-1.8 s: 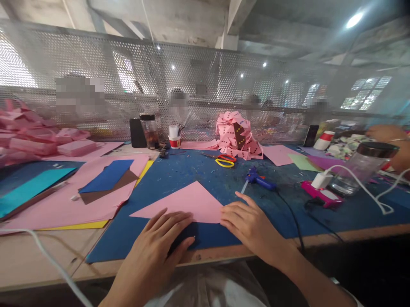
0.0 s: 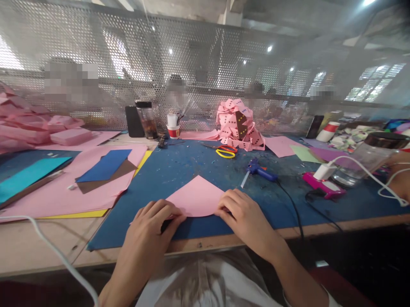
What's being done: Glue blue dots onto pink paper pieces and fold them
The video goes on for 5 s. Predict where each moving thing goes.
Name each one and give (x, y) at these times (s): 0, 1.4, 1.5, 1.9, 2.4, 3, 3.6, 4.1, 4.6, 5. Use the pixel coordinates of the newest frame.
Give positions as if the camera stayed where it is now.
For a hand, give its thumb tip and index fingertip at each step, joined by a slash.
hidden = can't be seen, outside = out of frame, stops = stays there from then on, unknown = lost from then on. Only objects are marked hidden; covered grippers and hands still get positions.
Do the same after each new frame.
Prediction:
left hand: (184, 217)/(180, 217) (179, 216)/(175, 215) (177, 216)/(173, 215) (170, 218)/(165, 216) (169, 217)/(162, 216) (182, 219)/(178, 218) (194, 212)/(190, 215) (192, 212)/(189, 215) (192, 213)/(189, 216) (195, 213)/(193, 216)
right hand: (220, 210)/(221, 213) (220, 210)/(222, 212) (220, 210)/(222, 213) (220, 210)/(222, 212) (220, 211)/(222, 213) (220, 210)/(222, 213) (205, 212)/(207, 213) (202, 211)/(207, 212) (207, 212)/(212, 212) (212, 211)/(216, 211)

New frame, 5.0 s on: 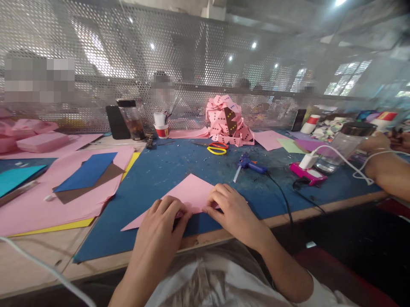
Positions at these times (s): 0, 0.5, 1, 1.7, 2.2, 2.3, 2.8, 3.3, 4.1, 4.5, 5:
left hand: (190, 212)/(187, 215) (194, 211)/(190, 214) (193, 210)/(190, 213) (192, 211)/(190, 213) (191, 211)/(189, 212) (191, 211)/(189, 212) (183, 213)/(181, 213) (159, 220)/(154, 219) (138, 224)/(130, 226) (139, 222)/(131, 226) (139, 225)/(134, 223)
right hand: (207, 208)/(210, 208) (211, 208)/(214, 207) (209, 209)/(212, 209) (233, 201)/(234, 203) (242, 199)/(244, 202) stops

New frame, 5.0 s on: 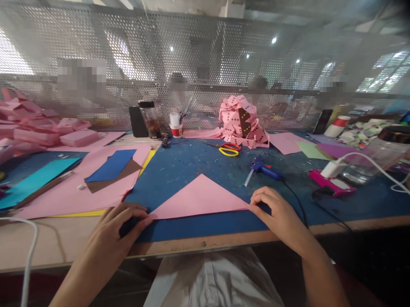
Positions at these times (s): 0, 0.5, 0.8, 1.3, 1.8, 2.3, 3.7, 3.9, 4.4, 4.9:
left hand: (151, 219)/(147, 217) (183, 212)/(181, 211) (184, 211)/(180, 211) (187, 211)/(183, 211) (198, 209)/(192, 213) (197, 209)/(191, 213) (198, 209)/(192, 212) (199, 209)/(192, 213) (198, 209)/(191, 213) (200, 208)/(196, 211)
right hand: (253, 204)/(255, 208) (253, 204)/(256, 208) (237, 209)/(241, 210) (209, 208)/(211, 210) (208, 209)/(208, 207) (213, 210)/(211, 207) (248, 208)/(244, 206) (253, 208)/(248, 205) (264, 204)/(255, 203) (229, 207)/(228, 205)

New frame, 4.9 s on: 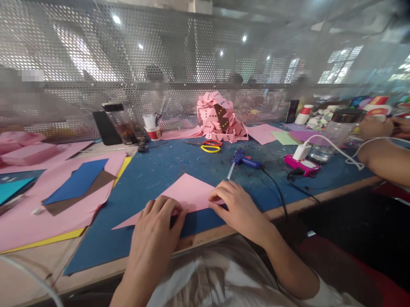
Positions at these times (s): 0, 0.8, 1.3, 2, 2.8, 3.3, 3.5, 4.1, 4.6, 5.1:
left hand: (183, 210)/(181, 214) (179, 213)/(180, 213) (174, 215)/(174, 216) (168, 217)/(167, 217) (161, 219)/(161, 220) (156, 221)/(154, 222) (154, 222)/(153, 222) (154, 221)/(154, 221) (157, 220)/(154, 221) (162, 217)/(154, 221)

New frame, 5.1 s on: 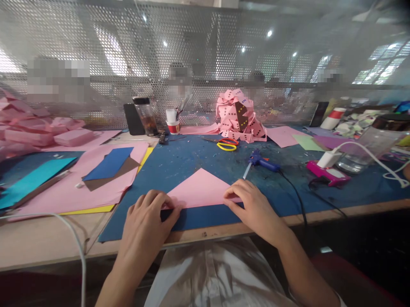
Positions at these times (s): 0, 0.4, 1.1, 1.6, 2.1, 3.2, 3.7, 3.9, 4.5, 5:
left hand: (179, 205)/(171, 208) (176, 206)/(172, 206) (179, 204)/(172, 207) (173, 206)/(171, 206) (170, 206)/(168, 207) (162, 207)/(159, 206) (160, 208)/(156, 207) (160, 207)/(155, 208) (156, 208)/(151, 208) (142, 209)/(142, 206)

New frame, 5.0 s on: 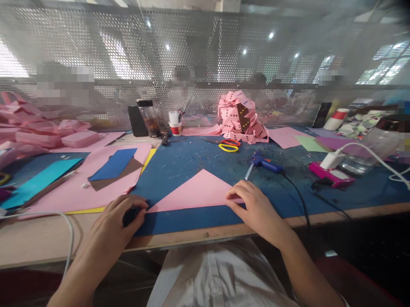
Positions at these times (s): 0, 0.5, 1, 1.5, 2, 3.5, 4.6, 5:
left hand: (145, 209)/(146, 206) (169, 207)/(170, 203) (185, 203)/(181, 203) (175, 206)/(176, 202) (178, 203)/(173, 197) (187, 206)/(185, 206) (189, 207)/(188, 208) (197, 206)/(197, 207)

